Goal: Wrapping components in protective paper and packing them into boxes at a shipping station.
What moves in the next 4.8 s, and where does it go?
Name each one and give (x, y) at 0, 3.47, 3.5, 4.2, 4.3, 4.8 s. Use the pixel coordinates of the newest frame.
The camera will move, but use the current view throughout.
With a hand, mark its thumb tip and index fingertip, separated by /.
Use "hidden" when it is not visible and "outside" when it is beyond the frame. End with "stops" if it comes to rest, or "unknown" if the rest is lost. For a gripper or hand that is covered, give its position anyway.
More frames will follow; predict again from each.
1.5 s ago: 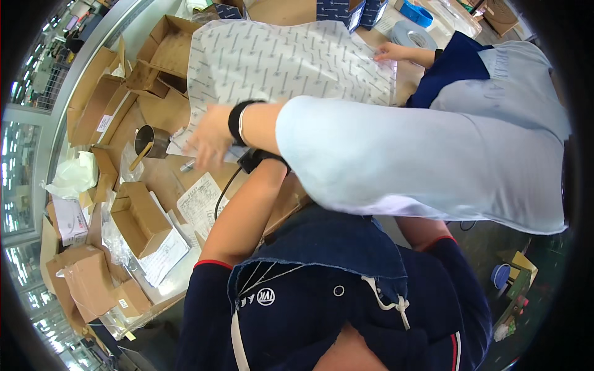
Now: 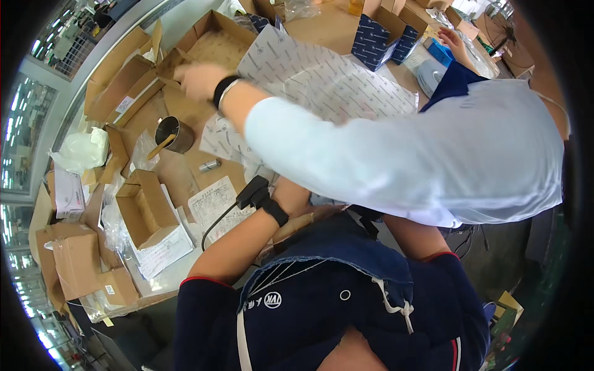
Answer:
paper-wrapped component bundle: hidden (349, 170) (350, 168) (447, 87) (435, 73) hidden
assembled blue patterned box: (375, 41) (375, 41) (375, 41) (358, 44) (376, 47) (395, 78)
left hand: (319, 203)/(325, 178) (339, 177)/(333, 139) (341, 173)/(336, 139) (348, 33)/(337, 32) (362, 51)/(354, 43) (388, 99)/(380, 75)
right hand: (341, 118)/(347, 93) (355, 201)/(359, 138) (358, 200)/(360, 138) (463, 109)/(464, 87) (442, 85)/(452, 75) (395, 98)/(391, 67)

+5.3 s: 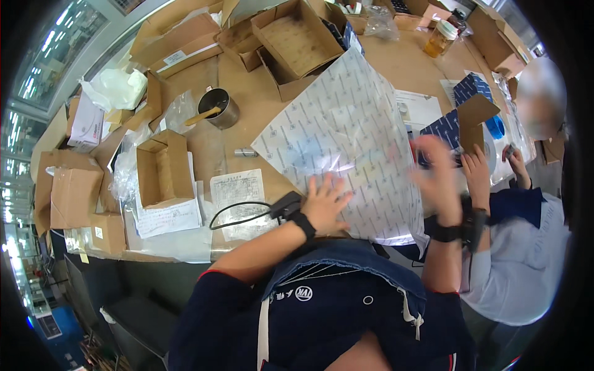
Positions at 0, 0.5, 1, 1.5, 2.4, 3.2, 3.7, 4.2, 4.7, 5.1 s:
printed white wrapping paper sheet: (348, 148) (384, 150) (392, 137) (362, 126) (385, 142) (375, 163) (388, 178) (392, 186) (380, 188) (360, 191)
flattened blue box with white label: (349, 39) (349, 39) (349, 39) (350, 45) (464, 96) (417, 116) stops
left hand: (345, 227)/(349, 193) (362, 201)/(372, 175) (367, 228)/(372, 202) (338, 233)/(349, 207) (330, 211)/(332, 187) (341, 225)/(351, 194) (330, 198)/(342, 177) (338, 240)/(357, 216) (331, 248)/(356, 219) (331, 238)/(348, 219)
right hand: (412, 173)/(418, 141) (414, 202)/(414, 196) (359, 140)/(371, 126) (350, 60)/(350, 63) (440, 111)/(439, 109) (354, 213)/(359, 185) (408, 207)/(404, 201) (408, 219)/(422, 213) (376, 227)/(385, 196) (355, 183)/(355, 160)

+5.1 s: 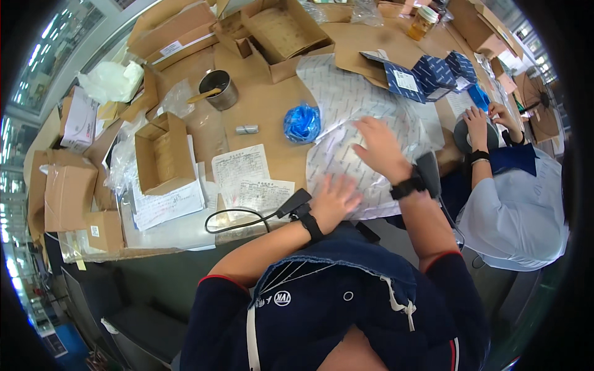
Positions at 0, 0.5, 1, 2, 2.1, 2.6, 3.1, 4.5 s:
printed white wrapping paper sheet: (360, 134) (360, 134) (378, 146) (361, 126) (360, 123) (362, 131) (360, 146) (387, 148)
component in blue plastic bag: (302, 124) (296, 121) (351, 196) (355, 167) (354, 164) hidden hidden hidden
left hand: (336, 211)/(352, 190) (331, 221)/(341, 204) (327, 228)/(328, 218) (352, 144)/(346, 145) (345, 139)/(337, 140) (345, 192)/(357, 151) (337, 196)/(341, 158) (358, 173)/(353, 135)
right hand: (356, 150)/(354, 128) (300, 120)/(302, 115) (360, 193)/(357, 198) (373, 163)/(375, 147) (372, 166)/(378, 145) (360, 188)/(354, 163) (355, 195)/(351, 157) (395, 153)/(393, 129)

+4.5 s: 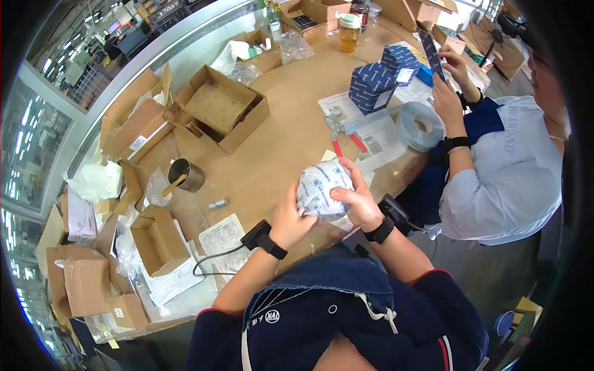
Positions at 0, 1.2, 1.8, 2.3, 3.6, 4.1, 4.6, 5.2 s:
printed white wrapping paper sheet: (325, 190) (309, 213) (308, 217) (308, 219) stops
left hand: (316, 215)/(302, 182) (288, 213)/(299, 187) (277, 207)/(298, 197) (281, 210)/(298, 202) unknown
right hand: (336, 190)/(336, 162) (316, 237)/(327, 179) (313, 236)/(323, 188) (310, 235)/(320, 191) (308, 234)/(318, 194) unknown

